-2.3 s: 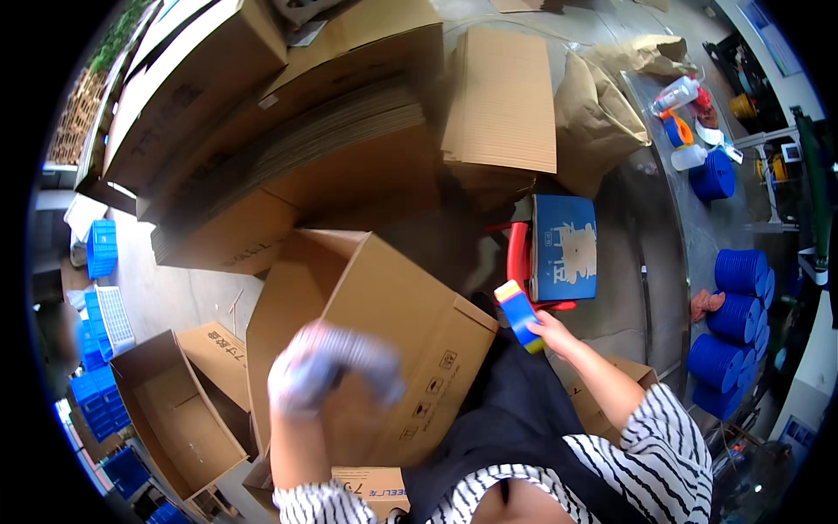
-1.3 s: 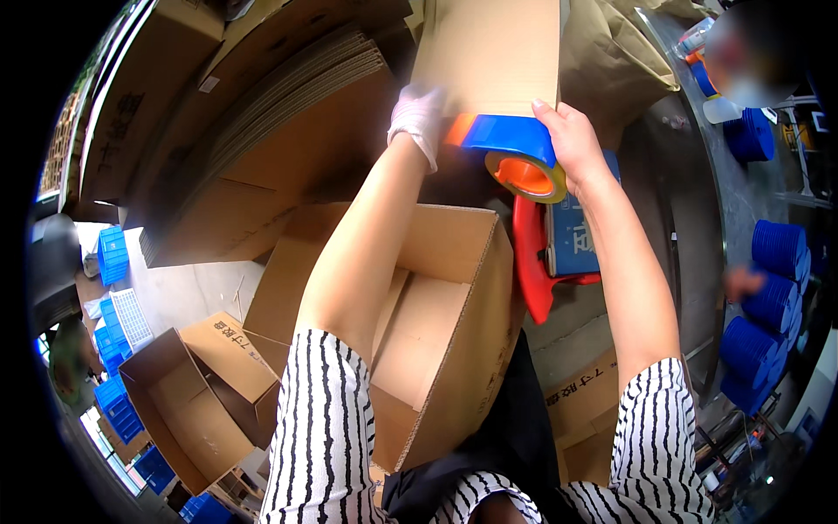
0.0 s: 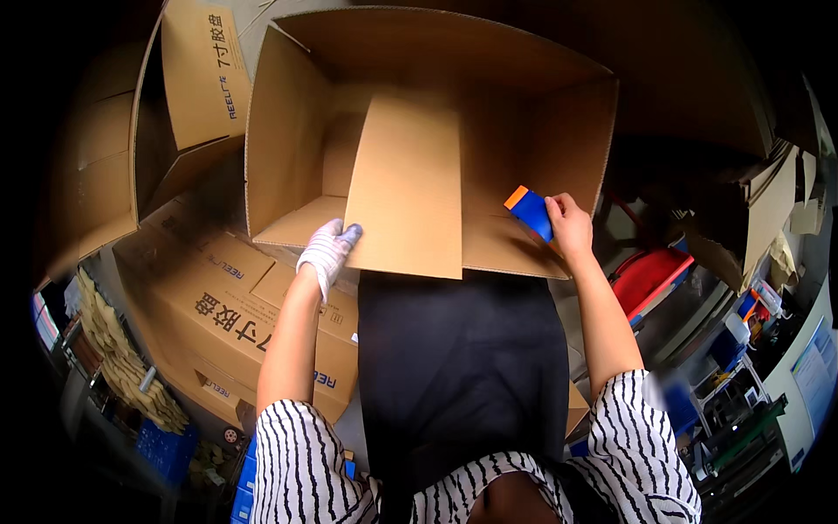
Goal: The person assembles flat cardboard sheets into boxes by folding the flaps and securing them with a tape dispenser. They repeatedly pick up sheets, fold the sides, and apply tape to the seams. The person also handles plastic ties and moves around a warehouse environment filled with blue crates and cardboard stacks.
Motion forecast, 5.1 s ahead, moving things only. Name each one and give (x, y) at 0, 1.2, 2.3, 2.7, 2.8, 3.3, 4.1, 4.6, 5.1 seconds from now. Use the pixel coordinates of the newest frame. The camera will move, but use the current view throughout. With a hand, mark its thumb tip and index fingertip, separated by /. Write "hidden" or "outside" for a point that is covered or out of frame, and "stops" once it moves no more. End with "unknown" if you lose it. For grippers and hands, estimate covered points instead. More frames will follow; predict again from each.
blue and orange tape dispenser: (530, 212) (480, 156) (456, 172) (518, 164) (516, 162) (508, 157) (659, 230) (765, 234) (765, 234)
large open cardboard box: (426, 144) (426, 144) (426, 144) (426, 144) (426, 144) (426, 144) (426, 146) (417, 153) (349, 115)
flat cardboard sheet: (409, 186) (419, 149) (426, 151) (426, 151) (426, 151) (426, 151) (426, 151) (419, 153) (388, 117)
left hand: (357, 225)/(351, 231) (413, 154)/(381, 134) (420, 142)/(423, 148) (359, 125)/(352, 125) (363, 126)/(355, 124) (451, 133)/(437, 115) (375, 235)/(371, 214) (362, 233)/(364, 228) (294, 283)/(295, 266)
right hand: (548, 200)/(553, 206) (480, 156)/(490, 157) (461, 179)/(473, 172) (512, 162)/(528, 155) (508, 157)/(525, 155) (496, 148)/(511, 149) (679, 256)/(671, 242) (679, 233)/(698, 219) (585, 297)/(575, 279)

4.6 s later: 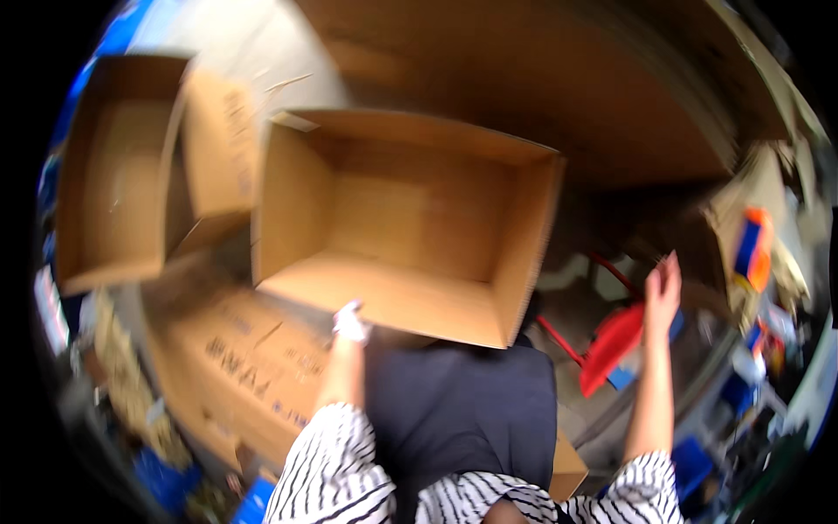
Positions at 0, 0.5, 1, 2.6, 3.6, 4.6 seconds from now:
large open cardboard box: (406, 225) (336, 195) hidden hidden hidden hidden
flat cardboard sheet: (412, 225) (375, 194) hidden hidden hidden hidden
left hand: (355, 297)/(359, 293) (287, 329)/(290, 316) unknown
right hand: (647, 274)/(668, 256) (537, 347)/(530, 331) unknown

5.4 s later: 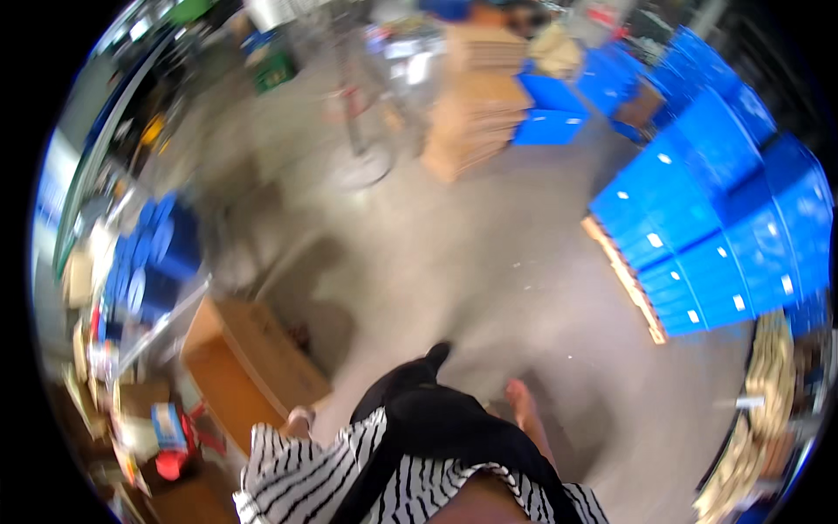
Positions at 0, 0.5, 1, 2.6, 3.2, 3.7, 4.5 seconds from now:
left hand: (310, 422)/(311, 420) (517, 195)/(512, 194) (466, 222)/(462, 224) (585, 89)/(582, 91) (582, 86)/(578, 88) (590, 87)/(587, 90) (546, 47)/(541, 50)
right hand: (508, 391)/(510, 384) (559, 391)/(555, 396) (610, 199)/(609, 197) (680, 45)/(685, 42) (670, 37)/(674, 34) (638, 15)/(636, 11) (582, 60)/(581, 62)

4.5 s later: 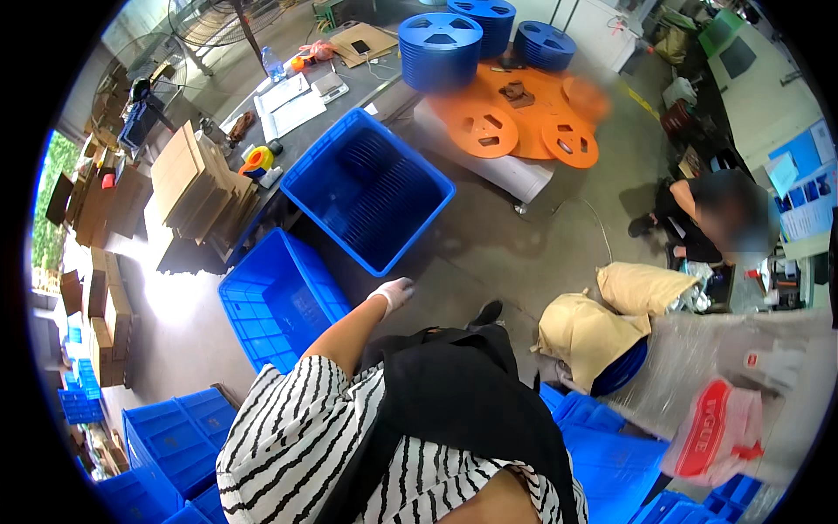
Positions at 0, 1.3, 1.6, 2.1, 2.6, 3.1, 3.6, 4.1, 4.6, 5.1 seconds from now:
left hand: (413, 292)/(411, 285) (405, 250)/(403, 254) (419, 231)/(419, 237) (425, 217)/(424, 225) (430, 208)/(430, 215) (410, 202)/(412, 209) (372, 232)/(373, 235) (381, 209)/(378, 213) (415, 237)/(409, 240) (412, 237)/(407, 239)
right hand: (533, 405)/(534, 402) (567, 256)/(564, 261) (530, 238)/(530, 236) (552, 276)/(553, 280) (549, 272)/(551, 274) (529, 243)/(530, 247) (508, 200)/(509, 199) (458, 79)/(461, 63) (436, 82)/(437, 81) (449, 87)/(448, 86)

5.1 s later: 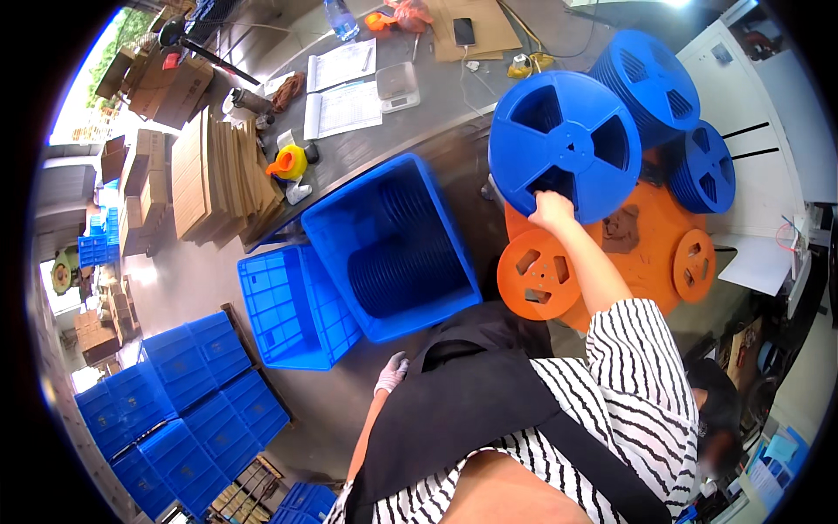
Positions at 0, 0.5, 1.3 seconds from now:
stack of blue plastic reels: (564, 147) (528, 306) (549, 394)
left hand: (405, 361)/(403, 352) (431, 360)/(436, 332) (430, 332)/(435, 334)
right hand: (536, 214)/(539, 204) (478, 389)/(493, 362) (538, 447)/(540, 434)

